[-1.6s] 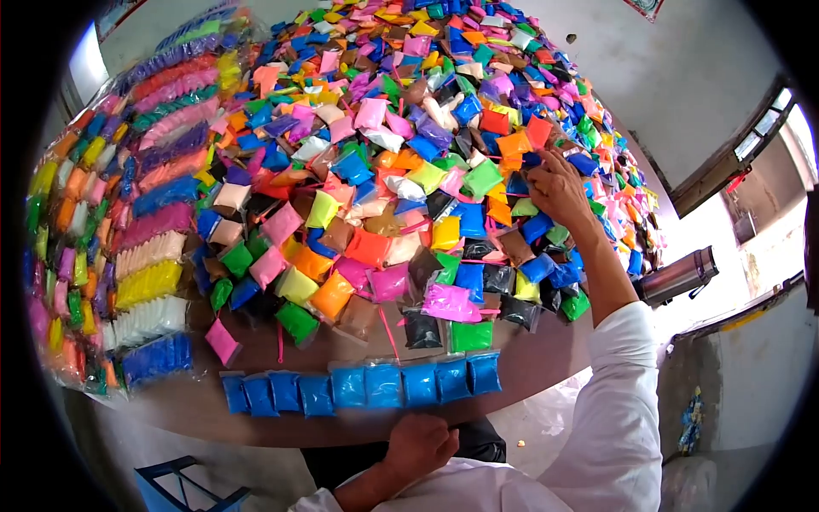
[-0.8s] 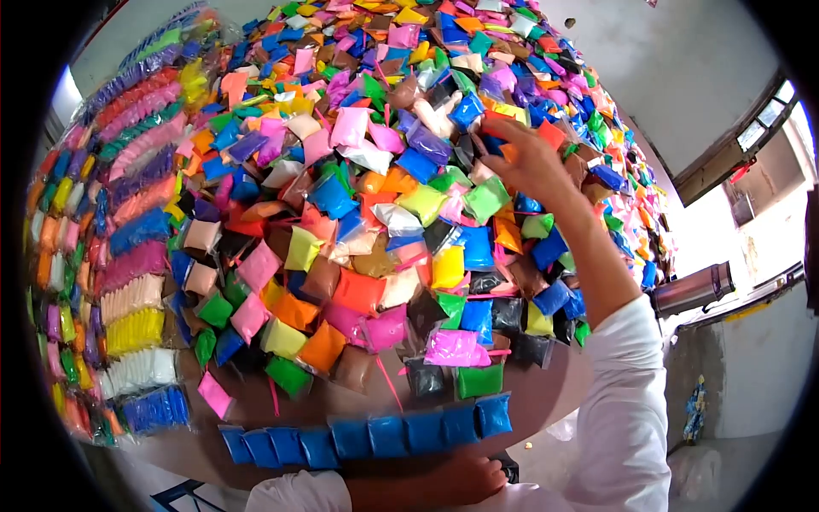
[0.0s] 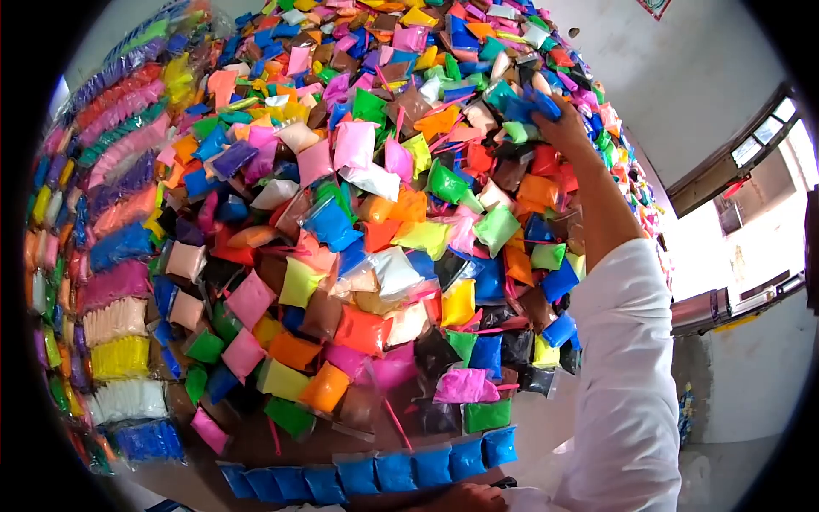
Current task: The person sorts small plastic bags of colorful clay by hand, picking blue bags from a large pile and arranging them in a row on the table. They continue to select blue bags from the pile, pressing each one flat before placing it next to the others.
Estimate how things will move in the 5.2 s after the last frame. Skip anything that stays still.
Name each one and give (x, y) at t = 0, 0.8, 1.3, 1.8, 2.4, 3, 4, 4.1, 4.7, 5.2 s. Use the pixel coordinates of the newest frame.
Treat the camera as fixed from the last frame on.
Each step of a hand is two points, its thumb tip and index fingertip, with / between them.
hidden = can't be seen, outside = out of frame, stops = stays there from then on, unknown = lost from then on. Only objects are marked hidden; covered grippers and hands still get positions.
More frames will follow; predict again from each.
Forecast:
blue clay bag: hidden hidden hidden hidden hidden hidden hidden (458, 178) (525, 184) (540, 271)
right hand: (533, 114)/(538, 98) (385, 155)/(390, 105) (452, 147)/(445, 125) (556, 170)/(556, 156) (471, 149)/(472, 136) (554, 197)/(557, 186) (465, 182)/(465, 168) (463, 186)/(464, 172) (551, 178)/(519, 171) (545, 264)/(535, 271)

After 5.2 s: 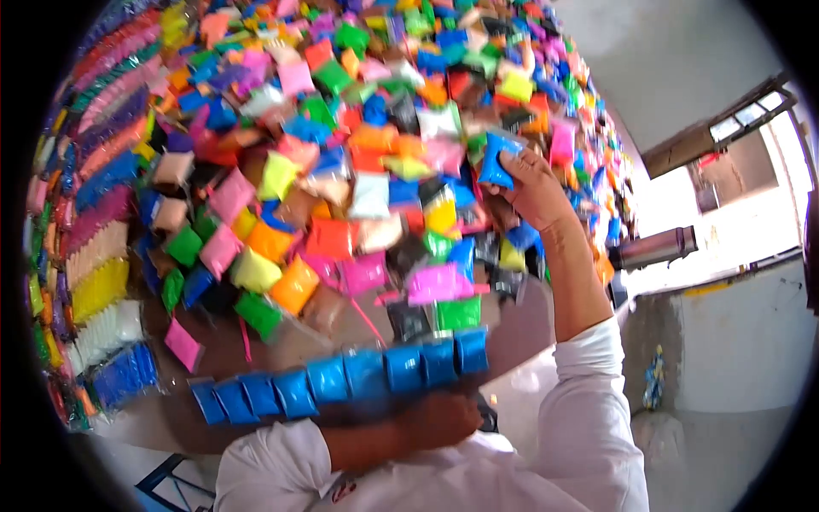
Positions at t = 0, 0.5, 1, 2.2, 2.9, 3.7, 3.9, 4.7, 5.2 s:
blue clay bag: (499, 160) (517, 347) (517, 361) (512, 384) (502, 336) stops
left hand: (470, 426)/(460, 425) (477, 426)/(461, 425) (487, 424)/(465, 423) (492, 416)/(470, 415) (481, 424)/(463, 423) (482, 426)/(464, 423) (482, 425)/(463, 423) (472, 421)/(478, 414) (470, 420)/(470, 413)
right hand: (503, 152)/(494, 160) (514, 345)/(507, 343) (521, 361)/(512, 343) (511, 381)/(505, 378) (510, 339)/(523, 324) (512, 359)/(519, 357) (498, 369)/(504, 368) (418, 388)/(427, 367) (365, 404)/(337, 388)

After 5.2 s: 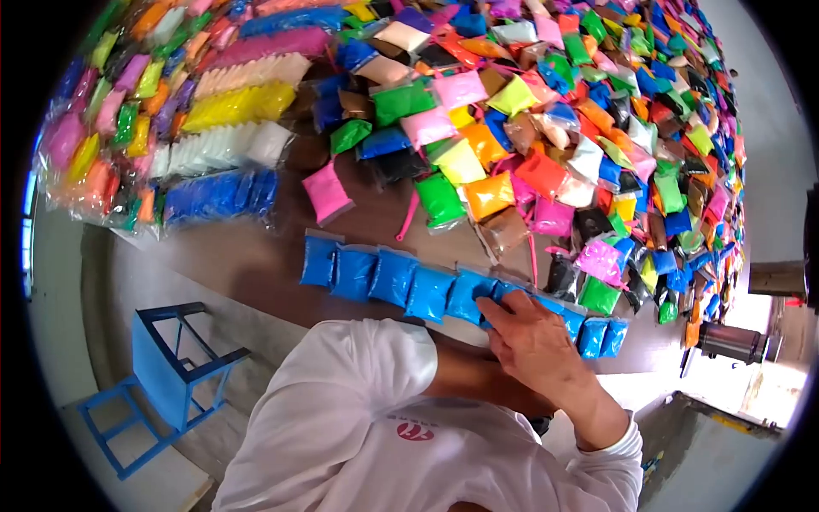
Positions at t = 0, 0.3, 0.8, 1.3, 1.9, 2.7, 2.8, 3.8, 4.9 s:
blue clay bag: hidden hidden hidden hidden hidden (645, 123) (663, 179) (600, 384) (643, 361)
left hand: (551, 400)/(552, 395) (552, 403)/(551, 397) (556, 407)/(552, 400) (553, 407)/(546, 400) (552, 408)/(545, 402) (553, 410)/(541, 399) (555, 411)/(541, 400) (589, 402)/(574, 391) (566, 406)/(553, 399)
right hand: (499, 335)/(487, 306) (448, 332)/(419, 297) (379, 297)/(356, 272) (509, 130)/(503, 83) (636, 107)/(628, 104) (651, 122)/(639, 107) (669, 177)/(657, 159) (603, 391)/(601, 376) (639, 363)/(637, 353)

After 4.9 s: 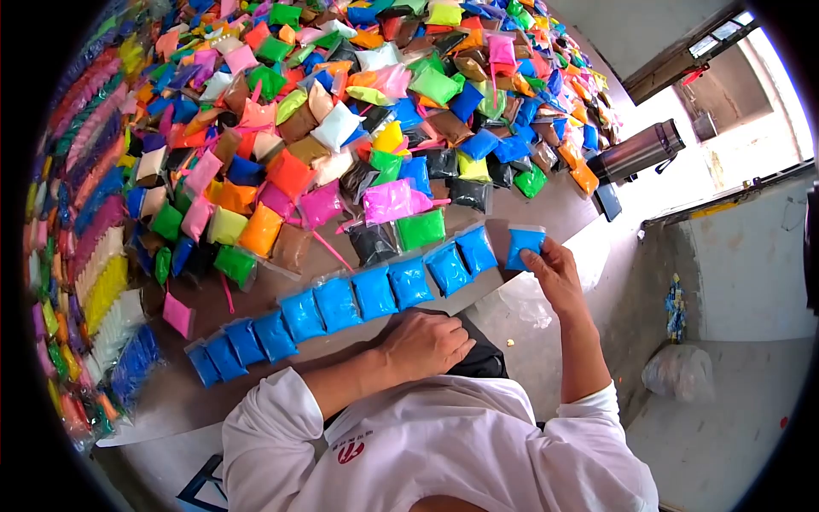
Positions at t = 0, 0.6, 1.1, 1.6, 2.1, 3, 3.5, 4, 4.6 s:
blue clay bag: (523, 248) (502, 245) stops
right hand: (522, 252)/(517, 244) (512, 240)/(519, 229) (344, 167)/(335, 116) (358, 82)/(341, 67) (320, 19)/(321, 6) (332, 50)/(298, 38) (277, 7)/(272, 5) (275, 35)/(278, 17) outside

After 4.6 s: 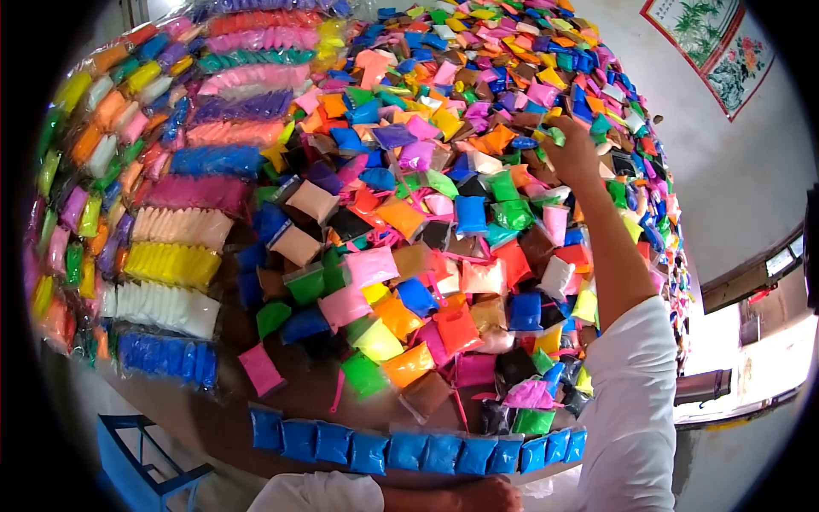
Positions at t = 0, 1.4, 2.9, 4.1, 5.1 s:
blue clay bag: hidden (366, 121) (562, 430) outside outside
right hand: (542, 140)/(547, 119) (371, 146)/(376, 119) (565, 435)/(559, 420) outside/(496, 506) outside

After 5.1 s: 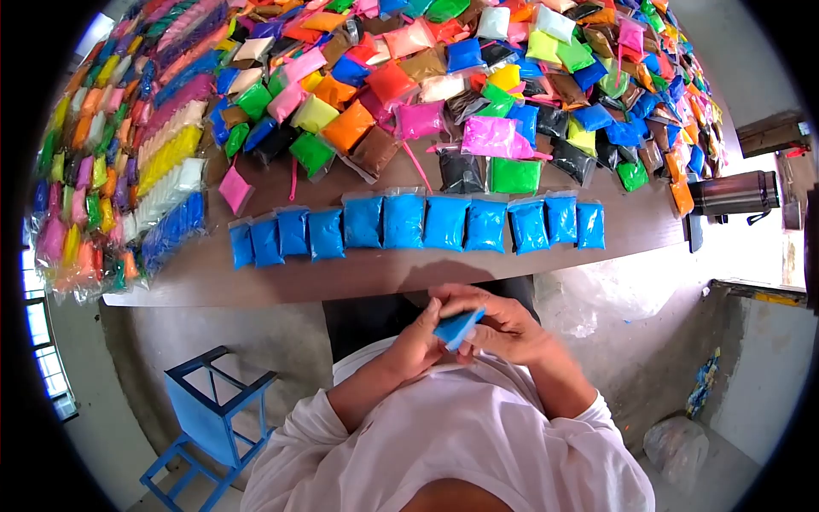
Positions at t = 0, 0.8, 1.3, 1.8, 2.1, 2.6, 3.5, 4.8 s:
blue clay bag: (457, 326) (459, 320) (463, 319) (448, 305) (447, 301) (447, 301) (454, 305) (455, 305)
left hand: (429, 299)/(480, 315) (458, 324)/(459, 321) (465, 327)/(462, 323) (449, 311)/(458, 318) (445, 304)/(454, 322) (446, 304)/(456, 321) (455, 307)/(464, 321) (459, 309)/(464, 323)
right hand: (468, 334)/(449, 314) (464, 313)/(459, 300) (470, 317)/(462, 296) (480, 309)/(466, 300) (487, 304)/(471, 302) (488, 298)/(474, 307) (489, 300)/(478, 305) (485, 308)/(481, 303)

